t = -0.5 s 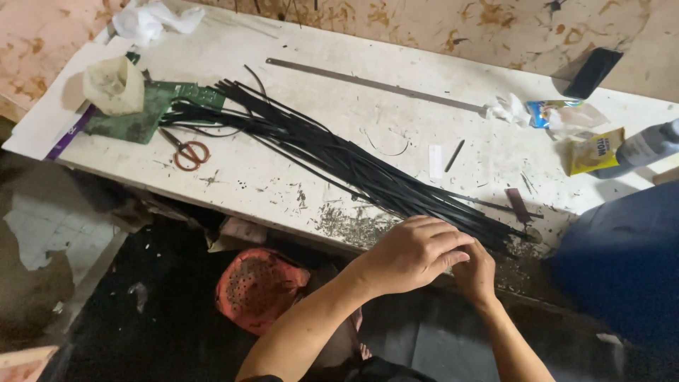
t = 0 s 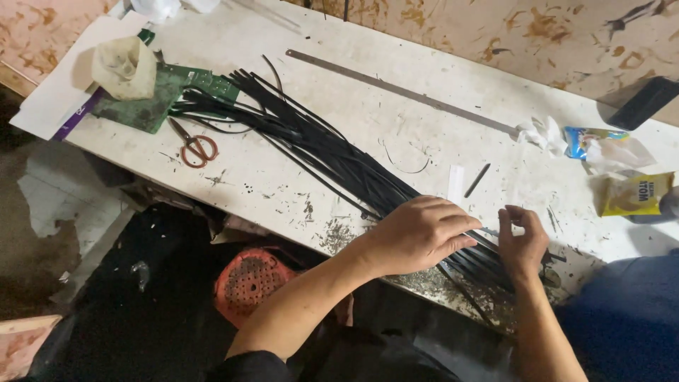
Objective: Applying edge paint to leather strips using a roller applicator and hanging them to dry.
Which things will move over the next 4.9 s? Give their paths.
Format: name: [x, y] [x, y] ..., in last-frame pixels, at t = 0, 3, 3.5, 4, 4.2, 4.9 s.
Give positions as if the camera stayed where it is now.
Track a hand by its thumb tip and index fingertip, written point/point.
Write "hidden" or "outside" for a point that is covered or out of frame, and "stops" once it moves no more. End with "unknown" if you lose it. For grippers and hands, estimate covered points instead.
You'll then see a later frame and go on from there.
left hand: [475, 242]/[479, 230] [556, 124]/[553, 118] [552, 132]/[550, 123] [524, 165]/[517, 163] [508, 175]/[504, 174] [447, 238]/[448, 229]

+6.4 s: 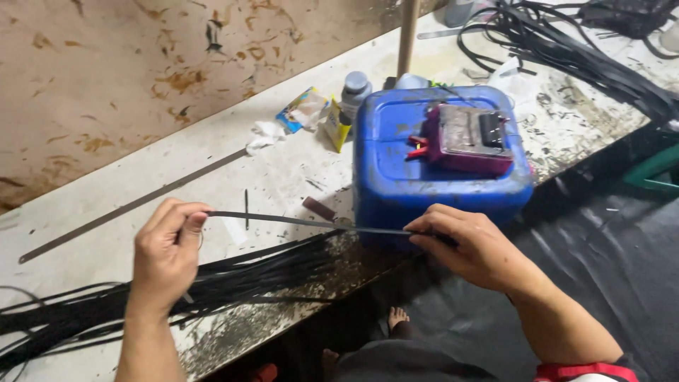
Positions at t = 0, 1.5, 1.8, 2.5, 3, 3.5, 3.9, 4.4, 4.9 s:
black leather strip: [313, 223] [470, 137] [469, 121] [464, 133] [462, 133] [485, 136] [479, 135] [480, 137] [487, 139]
left hand: [203, 212]/[217, 212] [449, 139]/[442, 147] [449, 125]/[444, 135] [447, 137]/[449, 131] [443, 136]/[449, 129] [465, 137]/[464, 140] [464, 142]/[459, 143] [456, 145]/[452, 148] [453, 145]/[451, 148]
right hand: [414, 239]/[408, 233] [493, 134]/[483, 130] [496, 120]/[484, 116] [491, 135]/[483, 133] [486, 137]/[481, 135] [510, 140]/[504, 139] [496, 136]/[488, 136] [503, 139]/[493, 137] [516, 145]/[508, 140]

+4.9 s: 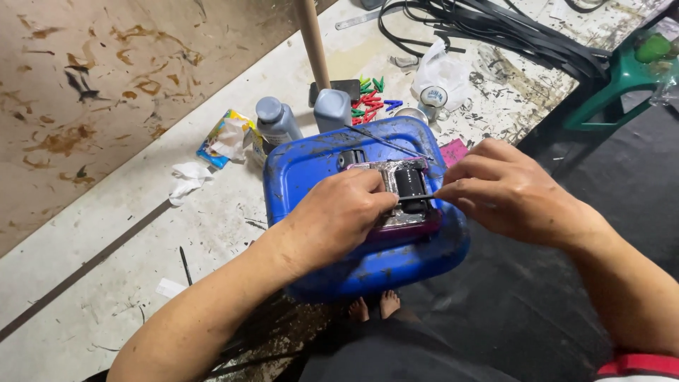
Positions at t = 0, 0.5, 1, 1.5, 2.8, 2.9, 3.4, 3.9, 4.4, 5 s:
black leather strip: [415, 197] [420, 198] [421, 198] [422, 200] [401, 228] [400, 231] [402, 233] [392, 207] [389, 202] [396, 199]
left hand: [380, 208]/[378, 211] [377, 209]/[378, 212] [379, 208]/[374, 213] [378, 213]/[373, 218] [349, 237]/[354, 241] [347, 244]/[353, 246] [358, 272]/[361, 263] [350, 211]/[361, 208] [357, 211]/[359, 205] [368, 207]/[362, 206]
right hand: [446, 201]/[437, 196] [466, 200]/[451, 193] [464, 198]/[451, 192] [469, 205]/[454, 197] [456, 236]/[439, 230] [455, 239]/[440, 233] [455, 238]/[439, 230] [445, 202]/[432, 193] [432, 196]/[421, 194] [443, 196]/[428, 196]

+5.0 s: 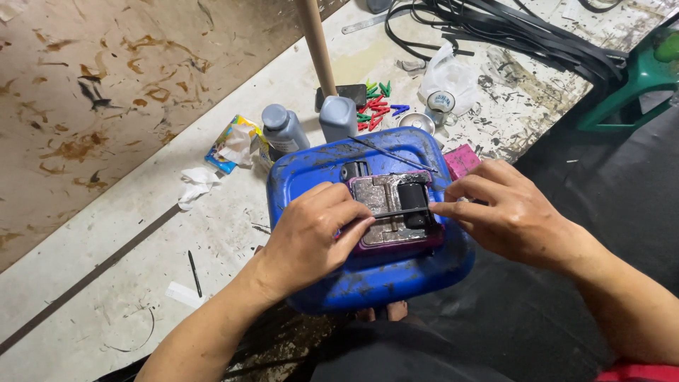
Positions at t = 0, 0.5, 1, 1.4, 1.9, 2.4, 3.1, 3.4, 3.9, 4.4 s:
black leather strip: [401, 212] [407, 210] [416, 210] [423, 210] [423, 209] [419, 210] [428, 209] [418, 209] stops
left hand: [371, 220]/[366, 219] [396, 215]/[388, 216] [394, 216]/[387, 220] [394, 217]/[391, 221] [397, 217]/[397, 219] [400, 217]/[401, 218] [399, 215]/[399, 216] [404, 217]/[405, 216] stops
right hand: [449, 209]/[433, 208] [437, 213]/[419, 209] [452, 211]/[435, 206] [468, 206]/[448, 208] [469, 204]/[450, 207] [450, 211]/[436, 207] [468, 208]/[452, 208] [442, 211]/[426, 209] stops

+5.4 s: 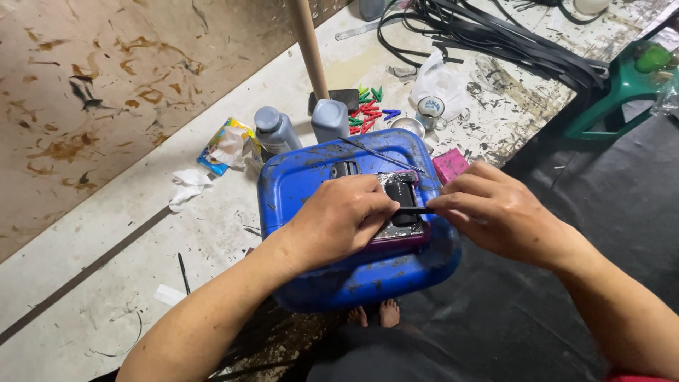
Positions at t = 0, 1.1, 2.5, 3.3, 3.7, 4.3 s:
right hand: [438, 213]/[430, 207] [440, 212]/[429, 209] [448, 211]/[442, 206] [430, 210]/[428, 208] [423, 210]/[422, 208] [445, 209]/[440, 205]

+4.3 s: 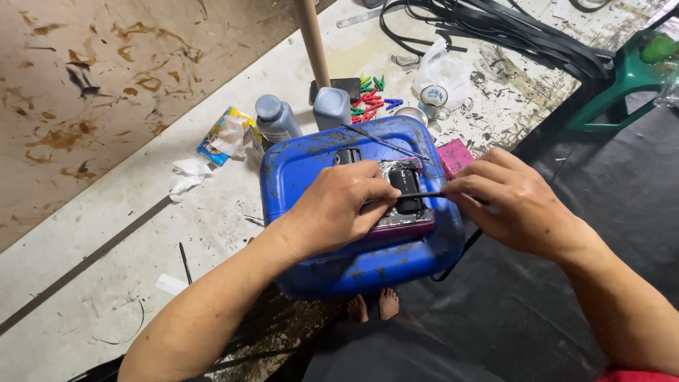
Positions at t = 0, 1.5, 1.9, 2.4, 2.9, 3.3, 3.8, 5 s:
black leather strip: [420, 195] [453, 190] [500, 202] [512, 300] outside outside outside outside
left hand: [392, 201]/[395, 202] [384, 204]/[414, 190] [399, 213]/[398, 201] [485, 335]/[472, 337] outside outside outside unknown
right hand: [448, 197]/[444, 192] [502, 189]/[493, 186] [534, 214]/[526, 207] [546, 315]/[554, 316] outside outside outside outside

